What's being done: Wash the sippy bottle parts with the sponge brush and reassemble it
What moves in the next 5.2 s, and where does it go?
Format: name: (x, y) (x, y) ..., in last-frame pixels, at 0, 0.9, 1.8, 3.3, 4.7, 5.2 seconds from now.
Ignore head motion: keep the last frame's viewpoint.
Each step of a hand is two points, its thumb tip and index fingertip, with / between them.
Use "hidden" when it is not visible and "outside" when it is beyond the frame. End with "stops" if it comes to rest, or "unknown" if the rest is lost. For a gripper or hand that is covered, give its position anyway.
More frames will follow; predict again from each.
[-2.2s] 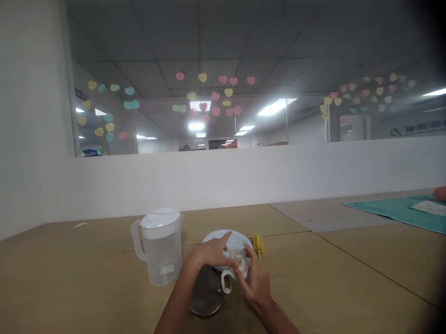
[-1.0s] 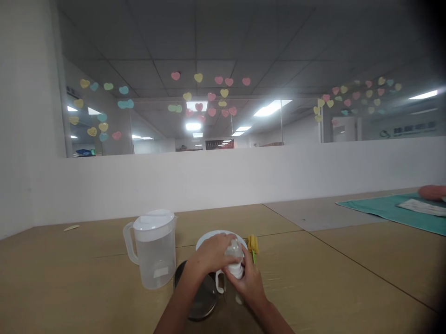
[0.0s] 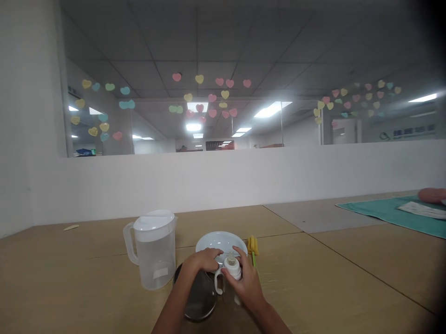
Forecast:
white screw collar ring: (233, 266) (236, 272) (228, 246) (209, 221) (248, 255) (258, 260)
clear silicone nipple: (232, 262) hidden (228, 241) (207, 218) hidden hidden
left hand: (217, 269)/(223, 252) (239, 256)/(233, 252) (227, 232)/(223, 237) (204, 210)/(203, 214) (249, 242)/(246, 243) (256, 237)/(253, 248)
right hand: (226, 267)/(231, 247) (226, 270)/(234, 245) (223, 273)/(234, 246) (253, 246)/(247, 246) (246, 255)/(246, 239) (248, 259)/(255, 245)

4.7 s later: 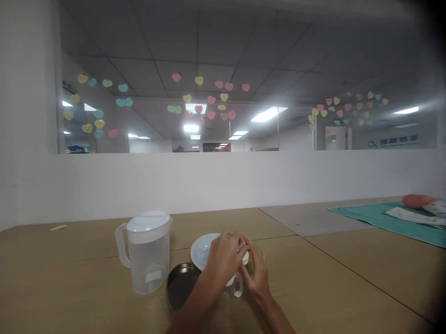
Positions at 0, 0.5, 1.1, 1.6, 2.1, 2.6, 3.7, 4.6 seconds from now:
clear sippy bottle with white handles: (231, 289) (231, 289) (231, 289) (231, 289) (231, 289) (231, 289) (222, 284) (222, 285)
white screw collar ring: (245, 257) (254, 263) (245, 253) (234, 256) (223, 257) stops
translucent pitcher with white lid: (149, 252) (149, 252) (149, 252) (154, 251) (154, 249) (157, 242) (184, 248) (152, 250)
left hand: (246, 244)/(243, 245) (253, 239)/(250, 250) (216, 246)/(215, 248) (141, 210)/(142, 211) (132, 220)/(130, 221) (182, 212)/(173, 203) (199, 214)/(196, 203) (131, 223)/(116, 221)
right hand: (242, 257)/(242, 241) (244, 261)/(251, 247) (239, 252)/(246, 242) (234, 257)/(233, 248) (234, 256)/(231, 255) (234, 257)/(232, 255) (218, 274)/(217, 258) (218, 273)/(217, 258)

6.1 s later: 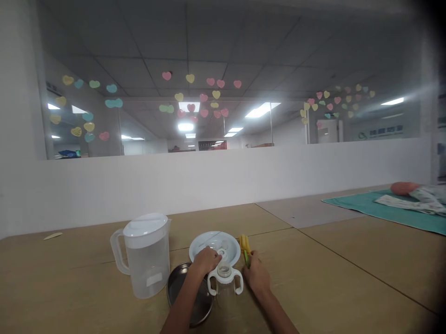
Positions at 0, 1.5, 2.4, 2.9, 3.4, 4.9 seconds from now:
clear dome bottle cap: (208, 254) (208, 254) (208, 254) (208, 254) (208, 254) (210, 238)
straw with white weighted ball: hidden (221, 235) (195, 269) (181, 288) (171, 293) (171, 293)
yellow sponge brush with green handle: (246, 253) (238, 237) (236, 240) stops
left hand: (220, 254)/(218, 260) (224, 236)/(223, 223) unknown
right hand: (250, 267)/(250, 255) (246, 252)/(240, 242) stops

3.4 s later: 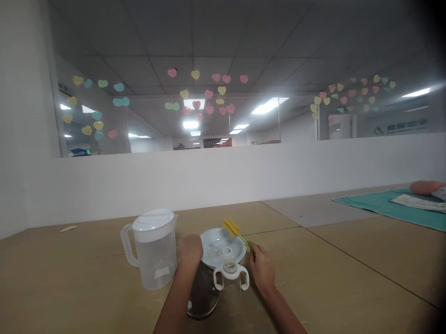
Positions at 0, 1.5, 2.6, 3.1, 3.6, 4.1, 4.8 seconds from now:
clear dome bottle cap: (214, 251) (215, 235) (188, 266) (194, 271) stops
clear silicone nipple: hidden hidden hidden hidden hidden (202, 263) (199, 291)
yellow sponge brush with green handle: (240, 238) (242, 239) (241, 242) (240, 243) (241, 243) (238, 247) (244, 245)
left hand: (200, 244)/(199, 245) (219, 240)/(214, 227) (186, 267)/(193, 255) unknown

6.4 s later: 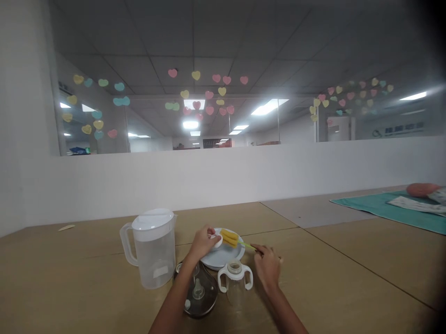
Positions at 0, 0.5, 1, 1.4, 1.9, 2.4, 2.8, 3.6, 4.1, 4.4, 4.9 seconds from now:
clear sippy bottle with white handles: (236, 282) (236, 282) (234, 282) (239, 277) (197, 225) (203, 228) (197, 227) (230, 285) stops
white screw collar ring: (217, 240) (195, 277) (200, 293) stops
clear silicone nipple: (199, 290) (199, 290) (199, 290) (199, 290) (199, 290) (199, 290) (199, 290) (199, 290) (199, 290) (199, 290) (202, 233)
yellow sponge brush with green handle: (242, 244) (241, 250) (241, 248) (248, 239) (232, 227) (231, 237) (242, 231) (241, 263) (241, 251) stops
left hand: (218, 237)/(216, 235) (202, 277)/(200, 266) (227, 277)/(224, 258) (239, 283)/(240, 254) (204, 230)/(208, 214) (204, 230)/(215, 222) (201, 230)/(210, 218) (235, 282)/(232, 252) unknown
right hand: (261, 253)/(252, 246) (261, 255)/(253, 250) (261, 254)/(254, 249) (264, 250)/(258, 243) (255, 246)/(248, 234) (252, 251)/(239, 238) (262, 249)/(251, 235) (249, 263)/(249, 263) (241, 248)/(239, 242) (239, 247)/(238, 239) (243, 242)/(245, 245)

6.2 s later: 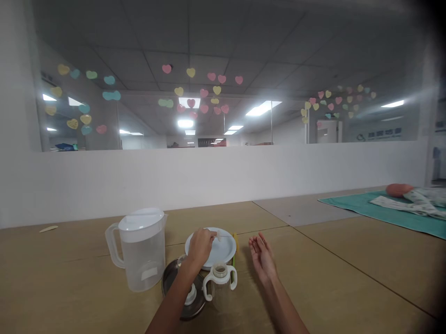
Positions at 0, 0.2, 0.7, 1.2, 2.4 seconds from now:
thin wire straw brush: (254, 243) (247, 243) (236, 240) stops
right hand: (256, 237)/(260, 235) (249, 238)/(253, 232) (244, 237)/(244, 232) (242, 236)/(242, 234) (242, 236)/(240, 238)

